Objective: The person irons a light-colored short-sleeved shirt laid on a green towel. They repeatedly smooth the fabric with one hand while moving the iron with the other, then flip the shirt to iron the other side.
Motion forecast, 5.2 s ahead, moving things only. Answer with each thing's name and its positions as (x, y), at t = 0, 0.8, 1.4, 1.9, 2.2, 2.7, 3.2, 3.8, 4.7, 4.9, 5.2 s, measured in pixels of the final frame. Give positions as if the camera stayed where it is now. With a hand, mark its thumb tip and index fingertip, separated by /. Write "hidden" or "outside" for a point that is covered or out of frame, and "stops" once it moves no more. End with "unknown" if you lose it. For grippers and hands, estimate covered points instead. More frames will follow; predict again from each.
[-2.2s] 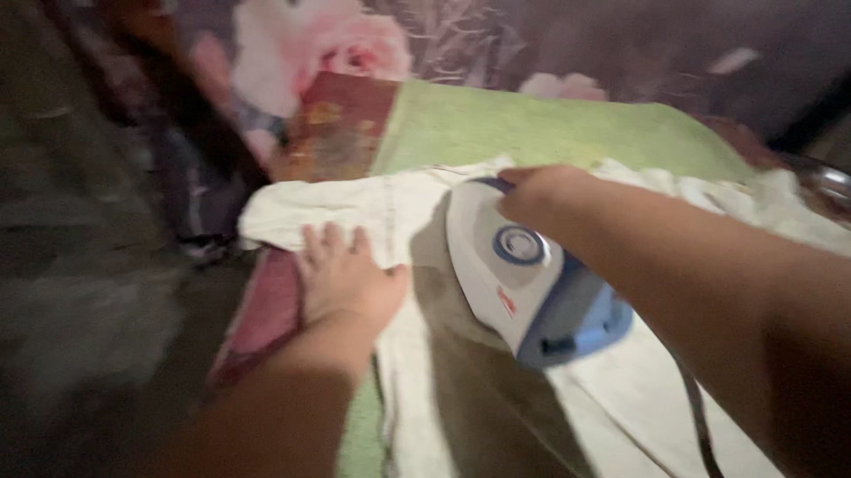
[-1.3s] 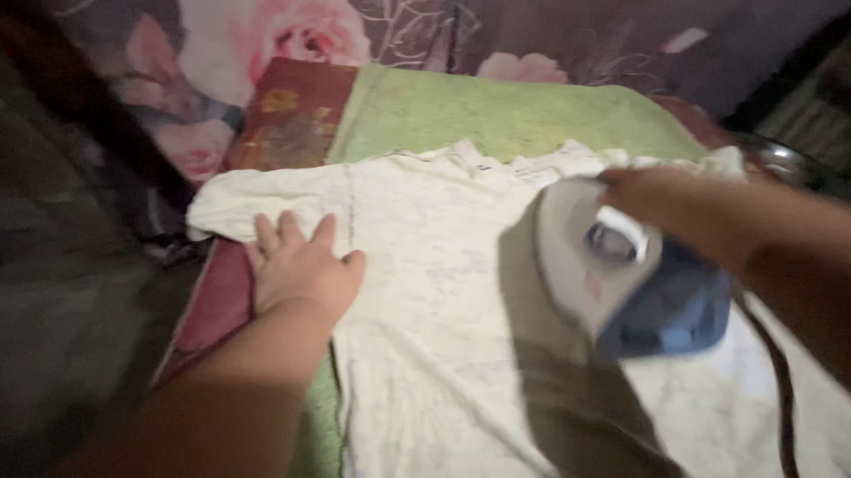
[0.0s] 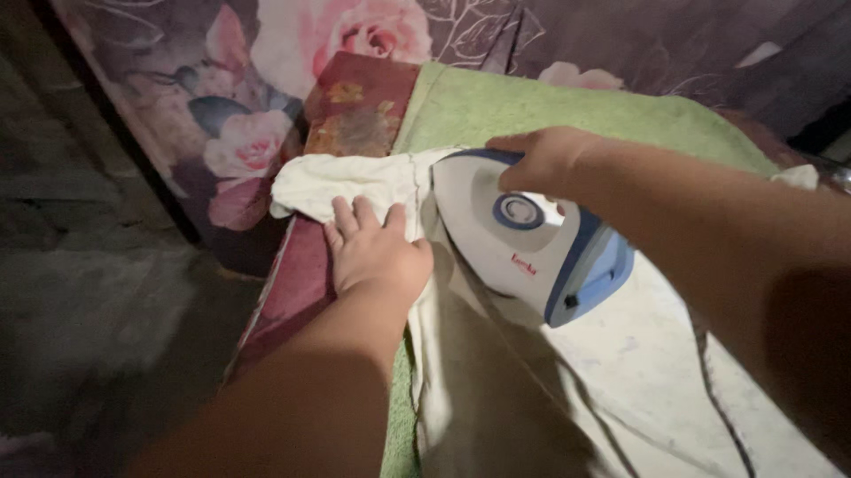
white and blue clothes iron: (529, 239) (532, 244) outside outside outside outside (579, 474) outside outside outside outside
cream short-sleeved shirt: (565, 339) (565, 339) (565, 339) outside outside outside outside outside (708, 470) outside (713, 440)
left hand: (419, 241)/(395, 206) (413, 227)/(396, 199) (457, 355)/(429, 309) (445, 461)/(449, 421) outside outside/(419, 437) outside/(395, 424) outside/(387, 423) outside/(377, 461) outside outside
right hand: (506, 192)/(488, 148) (519, 200)/(504, 151) outside/(720, 382) outside/(754, 426) outside/(758, 442) outside (533, 416)/(503, 330) outside/(503, 384) outside outside outside

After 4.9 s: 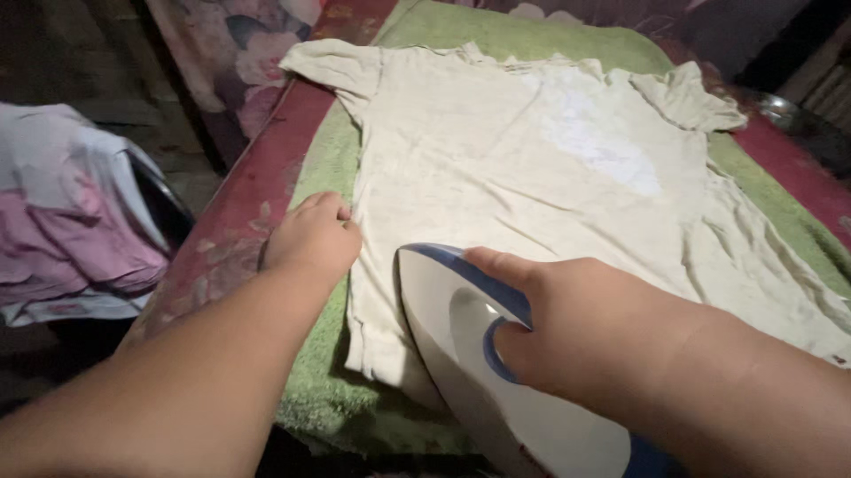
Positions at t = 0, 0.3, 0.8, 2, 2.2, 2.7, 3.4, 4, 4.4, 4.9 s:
white and blue clothes iron: (512, 368) (499, 318) (549, 356) (700, 342) (661, 319) (639, 236) (588, 162) (635, 177) (653, 218) (656, 146)
cream short-sleeved shirt: (532, 193) (537, 168) (553, 176) (497, 206) stops
left hand: (345, 224)/(342, 216) (352, 236)/(342, 217) (371, 222)/(366, 210) (451, 207)/(434, 169) (484, 202)/(469, 165) (495, 194)/(476, 159) (493, 156)/(476, 126) (498, 154)/(480, 127) (556, 136)/(542, 108) (561, 140)/(545, 115)
right hand: (518, 336)/(475, 254) (485, 282)/(432, 214) (548, 334)/(465, 258) (675, 294)/(652, 229) (653, 255)/(642, 208) (623, 181)/(620, 149) (578, 119)/(568, 91) (617, 124)/(606, 100) (667, 178)/(644, 166) (636, 88)/(632, 81)

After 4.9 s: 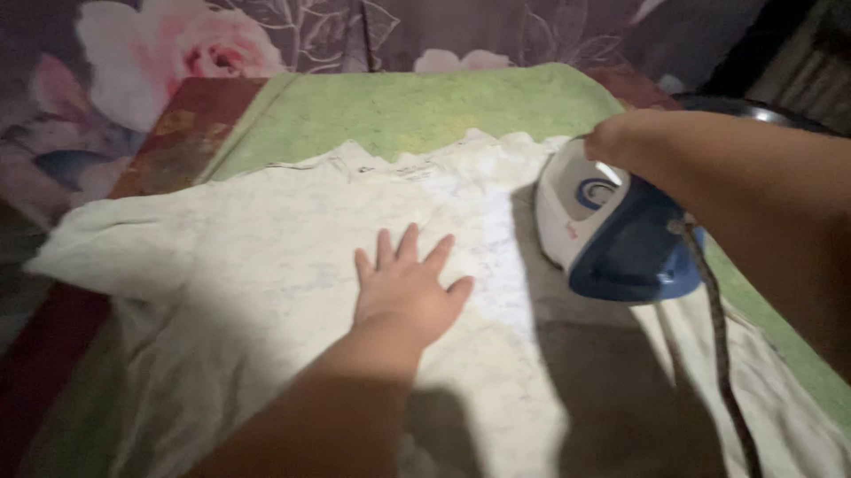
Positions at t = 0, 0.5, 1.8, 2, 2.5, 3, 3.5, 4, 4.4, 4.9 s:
white and blue clothes iron: (612, 223) (647, 279) (534, 399) (475, 425) (408, 368) (363, 336) (371, 328) (332, 289) (308, 265) (281, 261)
left hand: (466, 280)/(443, 234) (463, 283)/(441, 237) (256, 314)/(222, 266) (219, 316)/(187, 271) (205, 329)/(174, 283) (213, 325)/(183, 280) (212, 331)/(180, 286) (208, 336)/(178, 291) (184, 295)/(174, 266) (161, 277)/(144, 250)
right hand: (572, 152)/(567, 137) (621, 206)/(614, 175) (497, 346)/(483, 270) (442, 374)/(433, 294) (373, 323)/(362, 257) (320, 287)/(311, 228) (333, 281)/(316, 224) (284, 242)/(271, 190) (268, 222)/(261, 170) (239, 220)/(240, 171)

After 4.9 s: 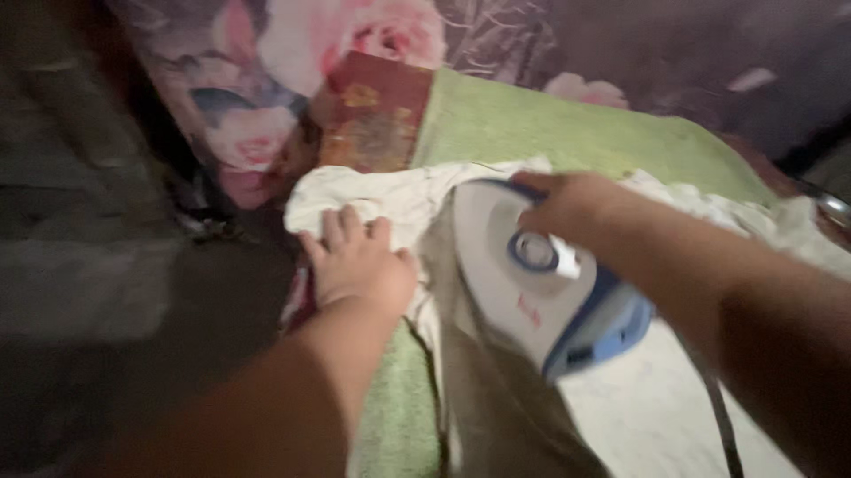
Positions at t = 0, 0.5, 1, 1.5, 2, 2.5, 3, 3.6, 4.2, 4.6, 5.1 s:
white and blue clothes iron: (545, 276) (553, 350) (520, 299) (519, 276) (553, 289) (620, 367) (634, 308) (685, 345) (766, 402) (716, 287) (743, 404)
left hand: (401, 254)/(378, 222) (397, 262)/(375, 232) (388, 261)/(375, 228) (387, 257)/(372, 228) (374, 248)/(364, 222) (368, 250)/(358, 224) (378, 250)/(368, 222) (540, 290)/(520, 243) (548, 295)/(530, 250) (548, 290)/(530, 247) (541, 288)/(525, 245)
right hand: (525, 230)/(512, 179) (539, 304)/(524, 238) (498, 247)/(487, 189) (494, 235)/(478, 172) (533, 235)/(525, 186) (607, 299)/(602, 251) (615, 240)/(618, 210) (673, 271)/(659, 249) (759, 322)/(748, 286) (705, 226)/(703, 208) (729, 360)/(708, 299)

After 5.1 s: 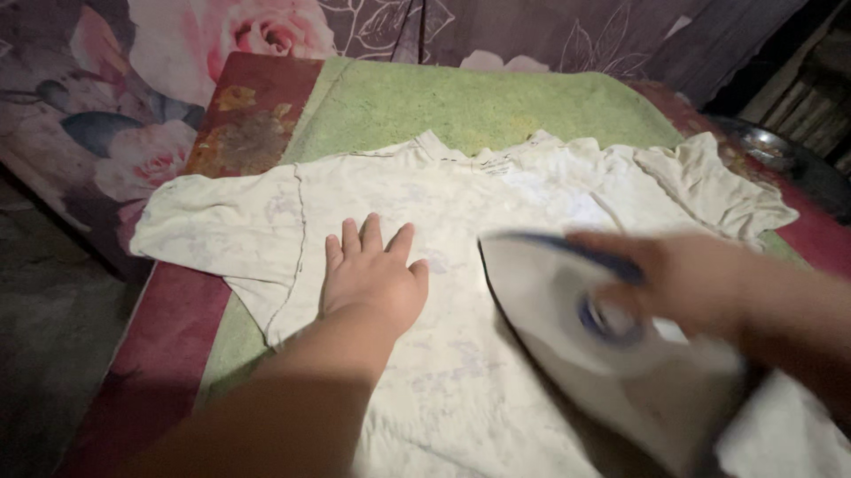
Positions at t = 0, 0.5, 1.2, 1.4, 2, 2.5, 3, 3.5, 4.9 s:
white and blue clothes iron: (618, 343) (604, 274) outside outside outside outside outside outside (752, 436)
cream short-sleeved shirt: (479, 339) (479, 339) (479, 339) (479, 339) (520, 337) (518, 360) (507, 343) stops
left hand: (422, 266)/(406, 225) (411, 263)/(398, 233) outside/(271, 419) outside outside outside outside outside (534, 382)/(505, 315)
right hand: (594, 301)/(581, 243) (593, 215)/(596, 165) (764, 462)/(748, 371) (745, 444)/(730, 360) outside/(727, 387) outside/(721, 404) outside/(724, 387) (697, 378)/(679, 307) (711, 361)/(677, 289)

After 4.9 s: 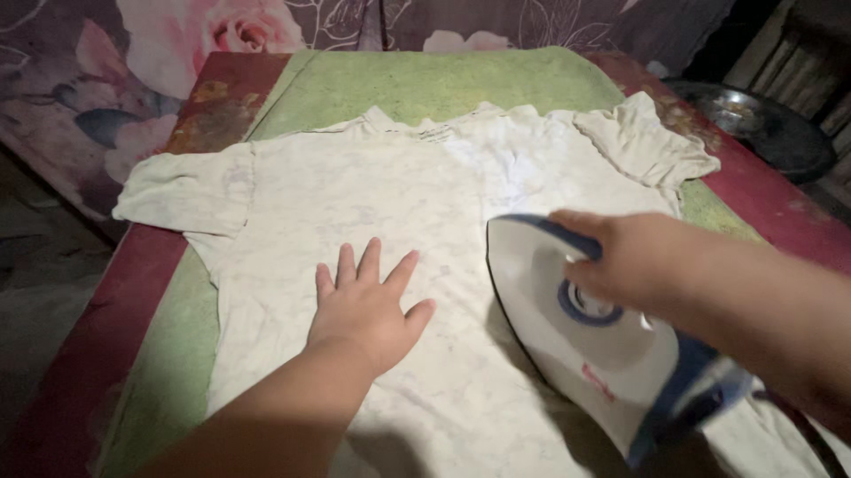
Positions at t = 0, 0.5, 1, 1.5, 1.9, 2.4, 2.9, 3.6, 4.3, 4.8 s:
white and blue clothes iron: (605, 329) (536, 200) (523, 300) (421, 181) (745, 246) outside outside outside stops
cream short-sleeved shirt: (445, 292) (445, 292) (445, 292) (445, 292) (438, 276) (475, 295) (495, 313) (619, 238) (767, 170) hidden
left hand: (431, 304)/(411, 252) (421, 298)/(399, 249) (320, 245)/(280, 213) (300, 249)/(261, 220) (274, 237)/(229, 227) (324, 251)/(281, 248) (381, 252)/(348, 248) outside unknown
right hand: (576, 271)/(560, 217) (509, 157)/(498, 121) (489, 253)/(475, 199) (407, 148)/(401, 106) (711, 184)/(708, 138) outside/(830, 205) (817, 238)/(802, 191) (794, 214)/(787, 137) unknown

